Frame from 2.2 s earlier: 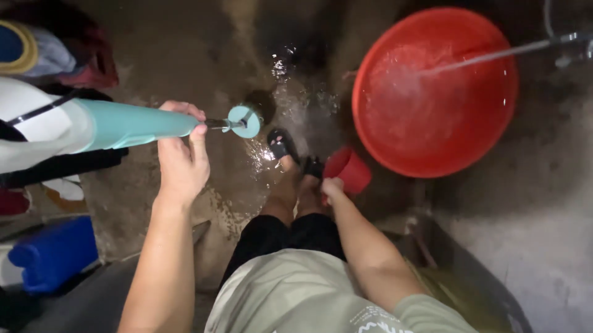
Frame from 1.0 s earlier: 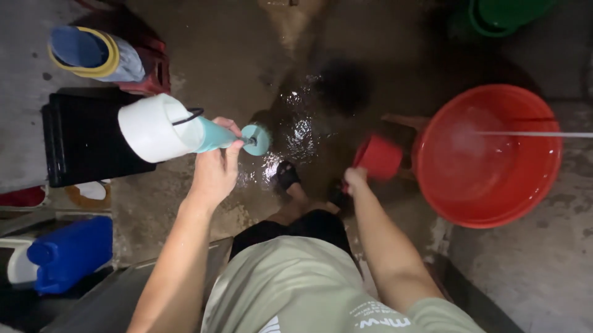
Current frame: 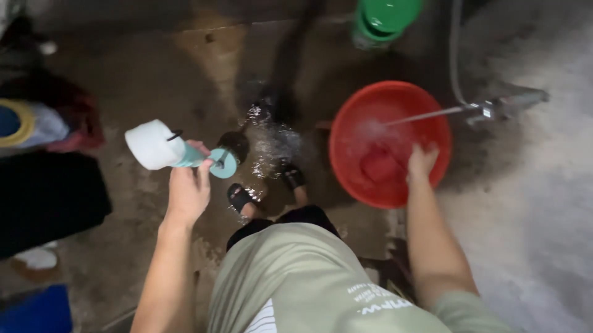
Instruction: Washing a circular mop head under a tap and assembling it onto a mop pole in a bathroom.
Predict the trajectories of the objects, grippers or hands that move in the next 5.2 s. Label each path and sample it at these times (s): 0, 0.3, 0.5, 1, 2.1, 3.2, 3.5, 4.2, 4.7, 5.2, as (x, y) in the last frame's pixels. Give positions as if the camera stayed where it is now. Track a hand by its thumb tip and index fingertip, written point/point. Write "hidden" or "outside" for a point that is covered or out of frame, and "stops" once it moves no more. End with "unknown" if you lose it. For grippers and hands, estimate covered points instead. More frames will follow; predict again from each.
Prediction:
teal and white mop with round head: (193, 157) (249, 149) (266, 145) (269, 150) outside outside outside outside outside outside
left hand: (210, 159)/(205, 153) (267, 152)/(261, 147) (285, 149)/(280, 141) (282, 154)/(276, 143) outside outside outside outside outside outside
right hand: (416, 144)/(431, 141) (488, 120)/(513, 125) (494, 123)/(502, 115) (474, 106)/(478, 106) (102, 279)/(79, 254) outside outside outside outside outside

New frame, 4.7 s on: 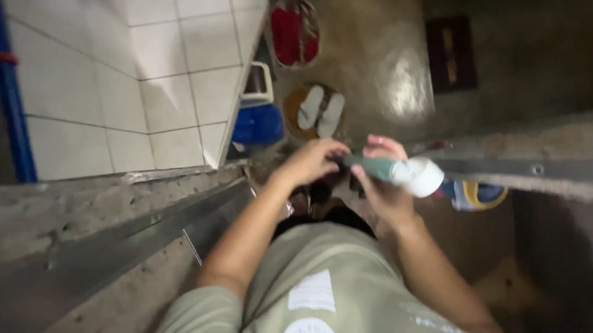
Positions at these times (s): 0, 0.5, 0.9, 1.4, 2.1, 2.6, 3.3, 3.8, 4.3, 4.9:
teal and white mop with round head: (361, 166) (354, 127) (362, 52) outside outside outside outside outside outside outside
left hand: (337, 172)/(347, 154) (328, 139)/(338, 119) (334, 78)/(337, 57) (344, 20)/outside (371, 2)/outside outside outside outside outside outside
right hand: (353, 171)/(367, 158) (342, 129)/(357, 110) (349, 44)/(368, 25) outside outside outside outside outside outside outside

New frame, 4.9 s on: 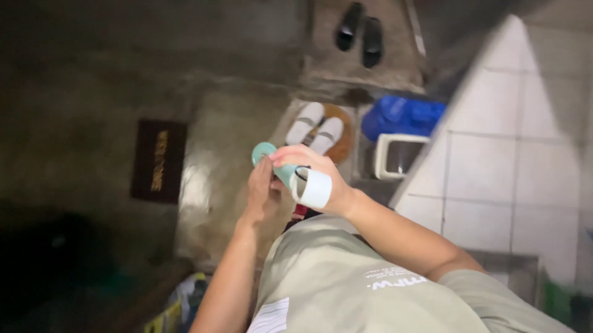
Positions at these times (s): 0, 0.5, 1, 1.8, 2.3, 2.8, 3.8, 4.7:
teal and white mop with round head: (285, 173) (353, 78) (402, 23) outside outside outside outside outside
left hand: (280, 173)/(278, 157) (340, 95)/(343, 76) (386, 49)/(389, 38) (401, 8)/outside outside outside (415, 0)/outside outside
right hand: (280, 187)/(278, 165) (374, 140)/(380, 129) (392, 140)/(399, 135) (385, 108)/(393, 107) (359, 122)/(365, 123) (366, 136)/(358, 131) (381, 132)/(375, 128) (379, 130)/(371, 127)

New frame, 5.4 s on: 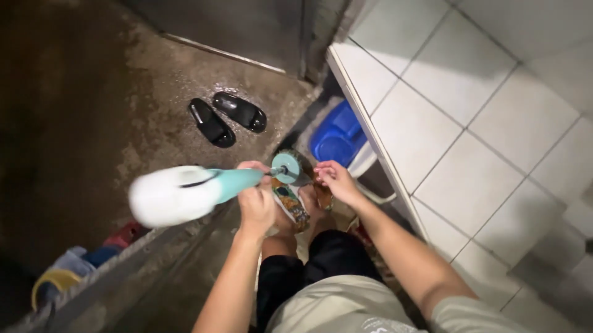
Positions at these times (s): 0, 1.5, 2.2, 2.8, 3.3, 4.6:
teal and white mop with round head: (246, 179) outside outside outside outside outside
left hand: (264, 180)/(264, 168) outside outside outside outside outside
right hand: (321, 172)/(318, 166) outside outside outside outside outside

